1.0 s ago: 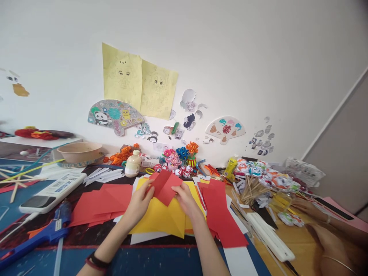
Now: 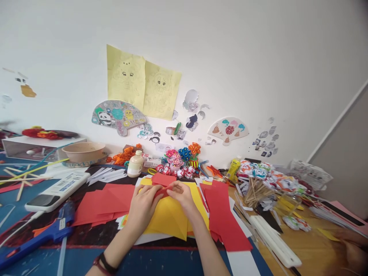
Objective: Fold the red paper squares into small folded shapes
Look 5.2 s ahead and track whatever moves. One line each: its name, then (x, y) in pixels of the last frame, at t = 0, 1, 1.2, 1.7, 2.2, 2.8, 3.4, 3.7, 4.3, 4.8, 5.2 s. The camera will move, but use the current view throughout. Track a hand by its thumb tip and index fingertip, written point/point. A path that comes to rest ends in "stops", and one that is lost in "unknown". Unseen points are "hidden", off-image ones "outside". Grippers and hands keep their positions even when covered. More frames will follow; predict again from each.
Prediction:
red paper square: (163, 191) (175, 193) (170, 194) (165, 211) (143, 185) (170, 191) (166, 199) (157, 209) (157, 217) stops
left hand: (161, 193)/(162, 189) (158, 192)/(158, 194) (161, 191)/(160, 192) (163, 194)/(160, 200) (137, 179)/(136, 183) (164, 193)/(163, 185) (163, 198)/(163, 197) (161, 190)/(161, 193) (163, 194)/(161, 197) stops
right hand: (168, 192)/(170, 186) (184, 182)/(183, 184) (178, 184)/(177, 185) (163, 199)/(162, 200) (168, 195)/(167, 195) (166, 193)/(165, 184) (170, 189)/(167, 186) (166, 193)/(165, 191) (164, 195)/(162, 199) stops

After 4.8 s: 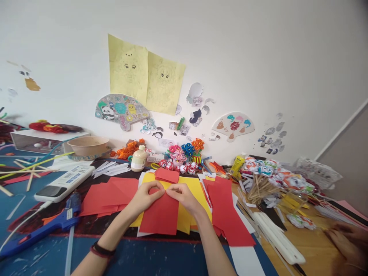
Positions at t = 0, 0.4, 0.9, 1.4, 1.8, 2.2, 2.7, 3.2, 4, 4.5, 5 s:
red paper square: (160, 212) (161, 213) (163, 207) (163, 204) (161, 196) (165, 194) (167, 191) (168, 188) (166, 183) (166, 182) (153, 177)
left hand: (165, 189)/(164, 193) (165, 188)/(165, 194) (163, 185)/(164, 188) (160, 186)/(159, 189) (155, 182)/(156, 184) (160, 183)/(160, 184) (161, 184)/(159, 190) (163, 187)/(162, 190) (161, 187)/(156, 193) (162, 187)/(157, 192) (152, 178)/(152, 182)
right hand: (168, 190)/(165, 196) (166, 191)/(164, 196) (169, 186)/(167, 190) (169, 188)/(169, 192) (175, 184)/(171, 187) (172, 188)/(168, 184) (173, 185)/(171, 182) (176, 182)/(173, 178) (171, 186)/(170, 186) (171, 186)/(170, 186) (182, 182)/(180, 185)

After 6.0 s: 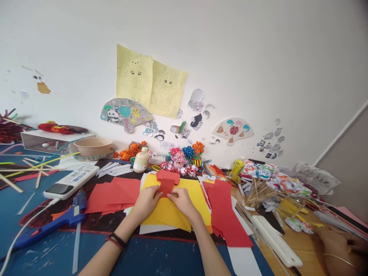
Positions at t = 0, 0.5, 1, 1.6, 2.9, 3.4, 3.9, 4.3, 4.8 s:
red paper square: (166, 188) (159, 179) (167, 175) (167, 172) stops
red paper square: (127, 188) (127, 188) (127, 188) (122, 182) (144, 168) (164, 183) (168, 181) (176, 177) (174, 185)
left hand: (162, 191)/(158, 197) (164, 186)/(163, 193) (144, 186)/(146, 189) (141, 190)/(138, 187) (135, 169)/(136, 169) (160, 183)/(160, 182) (157, 187)/(167, 174) (167, 192)/(177, 181) (170, 189)/(170, 190)
right hand: (168, 194)/(172, 201) (168, 187)/(167, 191) (181, 178)/(179, 182) (180, 182)/(178, 181) (170, 187)/(169, 186) (175, 181)/(175, 185) (175, 178)/(167, 183) (182, 177)/(183, 169) (174, 181)/(179, 168)

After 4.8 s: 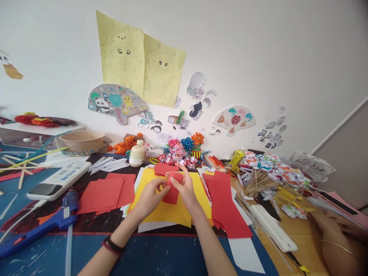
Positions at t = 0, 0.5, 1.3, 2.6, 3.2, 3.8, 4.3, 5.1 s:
red paper square: (172, 189) (167, 191) (165, 189) (164, 195) (167, 189) (172, 180) (167, 183) (184, 185)
left hand: (169, 186)/(169, 186) (167, 182)/(167, 183) (164, 179)/(164, 184) (162, 179)/(157, 190) (166, 181)/(156, 193) (167, 182)/(163, 196) (161, 179)/(163, 179) (164, 194)/(164, 198)
right hand: (173, 177)/(178, 163) (170, 179)/(171, 173) (171, 178)/(173, 182) (170, 180)/(174, 186) (174, 177)/(178, 183) (182, 172)/(184, 178) (178, 174)/(179, 180) (189, 173)/(191, 174)

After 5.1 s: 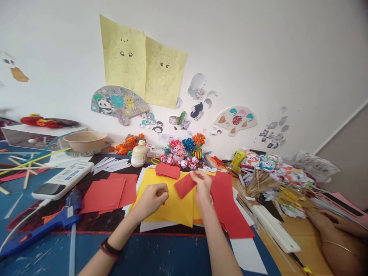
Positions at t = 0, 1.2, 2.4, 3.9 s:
red paper square: (185, 186) (167, 205) (171, 182) (166, 184)
left hand: (165, 194)/(165, 198) (163, 185)/(166, 185) (169, 189)/(169, 179) (156, 176)/(158, 176)
right hand: (191, 173)/(192, 175) (166, 191)/(165, 195) (173, 179)/(171, 173) (171, 183)/(167, 180)

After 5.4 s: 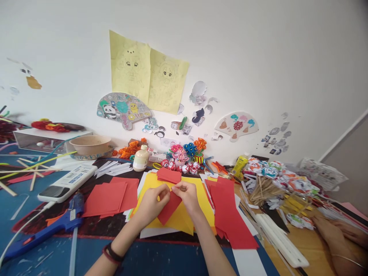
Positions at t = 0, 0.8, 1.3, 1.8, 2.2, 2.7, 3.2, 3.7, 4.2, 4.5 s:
red paper square: (170, 207) (168, 193) (153, 191) (171, 183) (168, 186) (166, 207) (166, 212) (165, 214) (166, 207) (165, 205)
left hand: (168, 193)/(169, 197) (160, 181)/(160, 186) (146, 176)/(147, 179) (164, 185)/(163, 188) (165, 183)/(165, 176) (169, 186)/(170, 187) (169, 190)/(168, 193) (168, 188)/(169, 192) (166, 185)/(167, 188) (162, 186)/(161, 190)
right hand: (172, 187)/(173, 189) (176, 186)/(176, 189) (169, 196)/(170, 202) (170, 187)/(170, 177) (171, 191)/(168, 182) (172, 190)/(172, 192) (172, 190)/(169, 193) (171, 189)/(170, 193) (173, 186)/(172, 189) (171, 188)/(172, 192)

